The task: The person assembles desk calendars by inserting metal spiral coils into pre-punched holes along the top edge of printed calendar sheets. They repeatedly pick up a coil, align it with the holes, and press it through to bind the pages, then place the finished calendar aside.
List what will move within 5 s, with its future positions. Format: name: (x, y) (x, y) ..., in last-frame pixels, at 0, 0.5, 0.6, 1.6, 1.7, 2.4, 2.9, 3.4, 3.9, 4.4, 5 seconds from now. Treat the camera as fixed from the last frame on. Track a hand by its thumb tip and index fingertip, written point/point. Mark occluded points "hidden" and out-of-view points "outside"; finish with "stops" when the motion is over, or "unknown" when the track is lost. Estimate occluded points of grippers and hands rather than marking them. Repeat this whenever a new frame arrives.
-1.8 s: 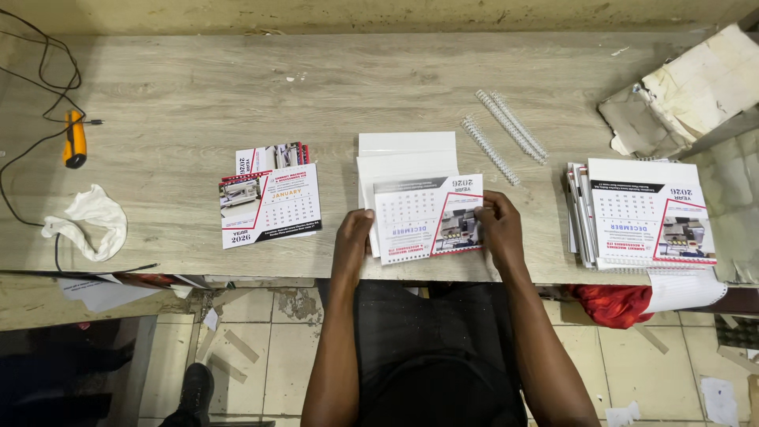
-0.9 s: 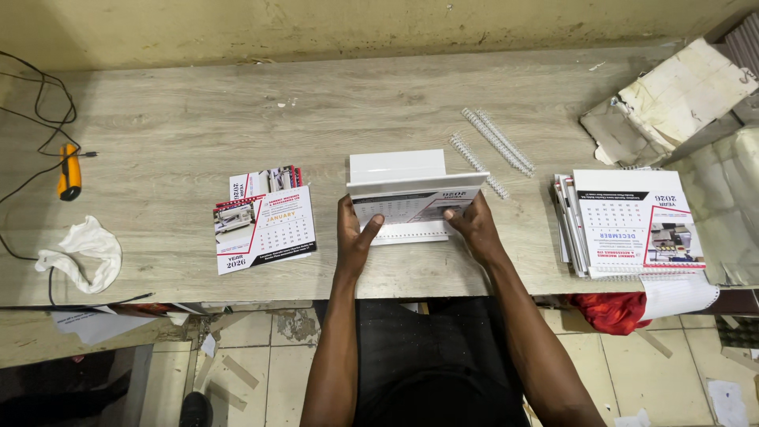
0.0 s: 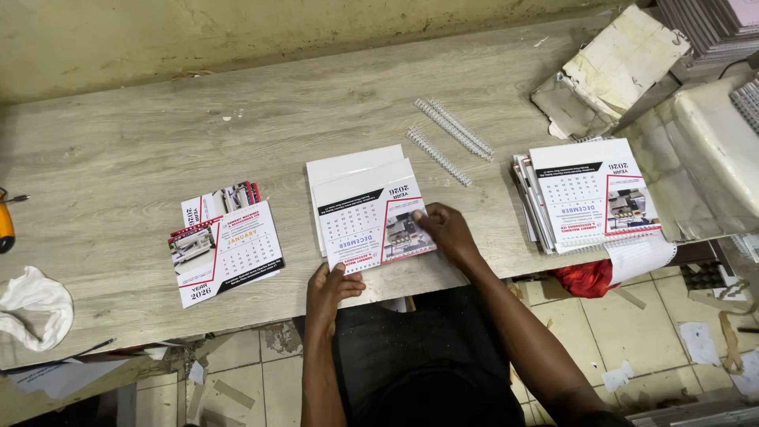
white wire binding coil: (439, 157) (440, 154) (448, 159) (492, 151) (593, 133) (440, 189) (461, 167) (479, 212) (494, 199) (488, 194) (472, 169)
white wire binding coil: (439, 157) (440, 154) (448, 159) (492, 151) (593, 133) (440, 189) (452, 162) (446, 197) stops
white wire binding coil: (439, 157) (440, 154) (448, 159) (492, 151) (593, 133) (440, 189) (457, 165) (454, 215) stops
right hand: (415, 214)/(419, 220) (459, 173)/(458, 175) (465, 172)/(461, 175) (515, 185)/(516, 181) (584, 185)/(589, 165) (479, 210)/(476, 201) (477, 191)/(477, 181) (485, 203)/(484, 197) (501, 209)/(505, 200) (493, 208)/(495, 192) (478, 196)/(489, 193)

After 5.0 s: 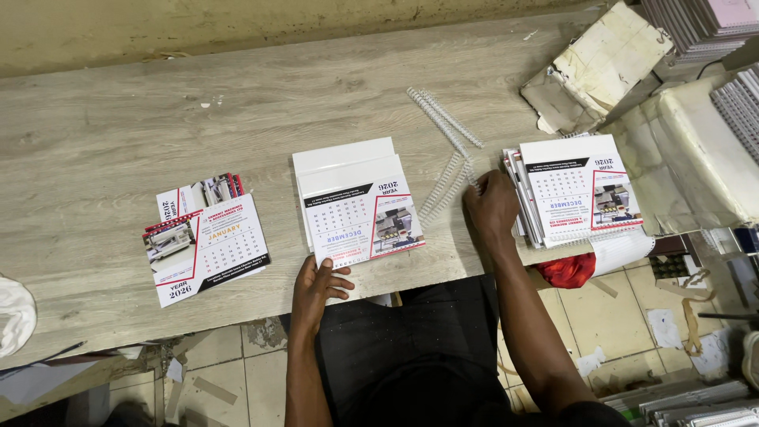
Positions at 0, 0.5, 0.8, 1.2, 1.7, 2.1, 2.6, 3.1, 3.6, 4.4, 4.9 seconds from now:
white wire binding coil: (464, 163) (466, 175) (490, 188) (493, 187) (442, 211) (362, 284) (364, 266) (367, 265) (368, 266) (375, 266) (373, 263)
left hand: (328, 259)/(336, 260) (329, 260)/(337, 259) (329, 260)/(337, 260) (329, 259)/(337, 260) (326, 276)/(334, 263) (333, 289)/(335, 270) (335, 287)/(335, 269) (335, 281)/(336, 269) (330, 269)/(337, 270) stops
right hand: (469, 189)/(480, 187) (483, 186)/(481, 178) (497, 178)/(492, 169) (490, 174)/(502, 168) (448, 241)/(449, 231) (392, 279)/(361, 256) (356, 270)/(345, 262) (364, 272)/(351, 266) (366, 272)/(350, 266) (362, 269)/(366, 274) (358, 267)/(372, 272)

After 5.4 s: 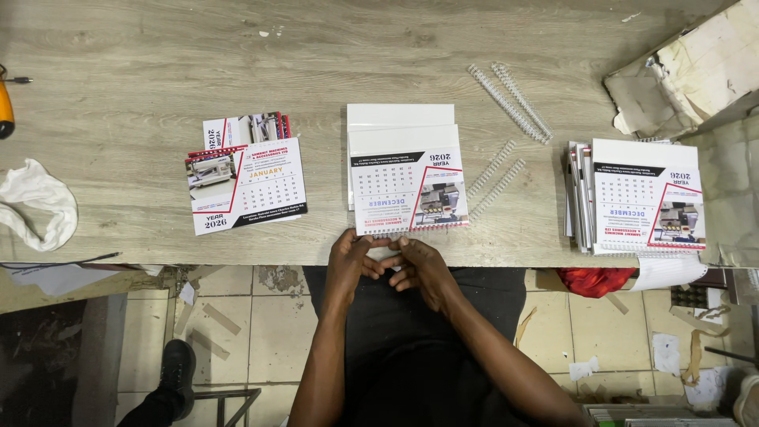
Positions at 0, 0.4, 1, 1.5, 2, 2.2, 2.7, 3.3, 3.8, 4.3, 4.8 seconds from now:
desk calendar with white stand: (408, 181) (413, 182) (417, 174) (417, 182) (409, 221) (407, 223) (403, 227) (406, 226) (406, 231) (406, 245) (534, 229)
white wire binding coil: (413, 231) (419, 232) (421, 223) (425, 232) (413, 275) (411, 279) (406, 281) (408, 279) (405, 285) (411, 303) (633, 247)
left hand: (370, 238)/(375, 235) (374, 239)/(378, 240) (379, 218)/(385, 227) (381, 223)/(386, 244) (356, 266)/(372, 274) (372, 275)/(378, 278) (365, 273)/(372, 276) (375, 273)/(372, 275) (374, 271)/(366, 276) (367, 299)/(376, 289) (449, 301)/(452, 284)
right hand: (400, 237)/(388, 248) (396, 229)/(400, 242) (388, 218)/(387, 235) (407, 227)/(393, 241) (410, 272)/(405, 281) (411, 274)/(407, 284) (430, 278)/(427, 282) (434, 278)/(433, 277) (424, 283)/(426, 282) (425, 298)/(423, 302) (608, 253)/(612, 231)

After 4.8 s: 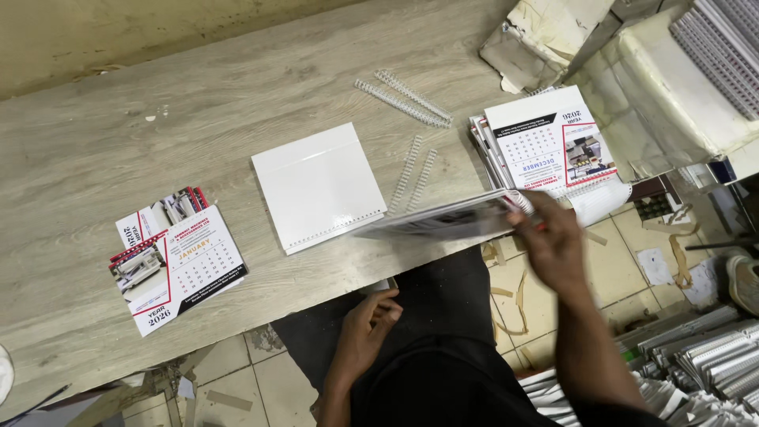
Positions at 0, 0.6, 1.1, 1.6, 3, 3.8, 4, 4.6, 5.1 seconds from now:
desk calendar with white stand: (445, 216) (554, 144) stops
white wire binding coil: (522, 204) (529, 97) stops
set of printed calendar pages: (179, 269) (179, 269) (177, 269) (169, 271) (420, 216) (343, 241) (358, 248) (353, 248) (347, 262)
white punched calendar stand: (319, 187) (319, 187) (319, 187) (319, 187) (317, 196) (327, 217) (358, 232) (354, 241) (340, 245)
left hand: (396, 310)/(400, 291) (332, 308)/(338, 298) (244, 257)/(207, 270) (211, 269)/(206, 277) (310, 255)/(306, 235) (291, 270)/(291, 260) (294, 277)/(298, 272) (317, 274)/(308, 261) (314, 281)/(304, 273)
right hand: (512, 215)/(511, 193) (494, 101)/(486, 85) (361, 299)/(348, 302) (373, 302)/(360, 303) (466, 215)/(463, 198) (378, 223)/(390, 198) (392, 242)/(393, 223) (386, 249)/(388, 226) (382, 267)/(386, 240)

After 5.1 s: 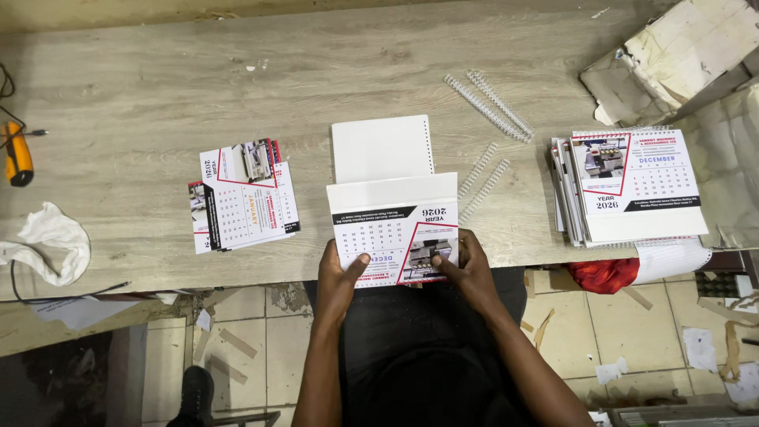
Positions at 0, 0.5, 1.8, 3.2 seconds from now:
white wire binding coil: (483, 192) (483, 192) (374, 282) (403, 279)
left hand: (366, 252)/(357, 242) (356, 278)/(362, 278) (362, 305)/(365, 284) (370, 286)/(376, 292)
right hand: (432, 258)/(442, 233) (423, 248)/(428, 227) (384, 295)/(373, 284) (404, 279)/(401, 290)

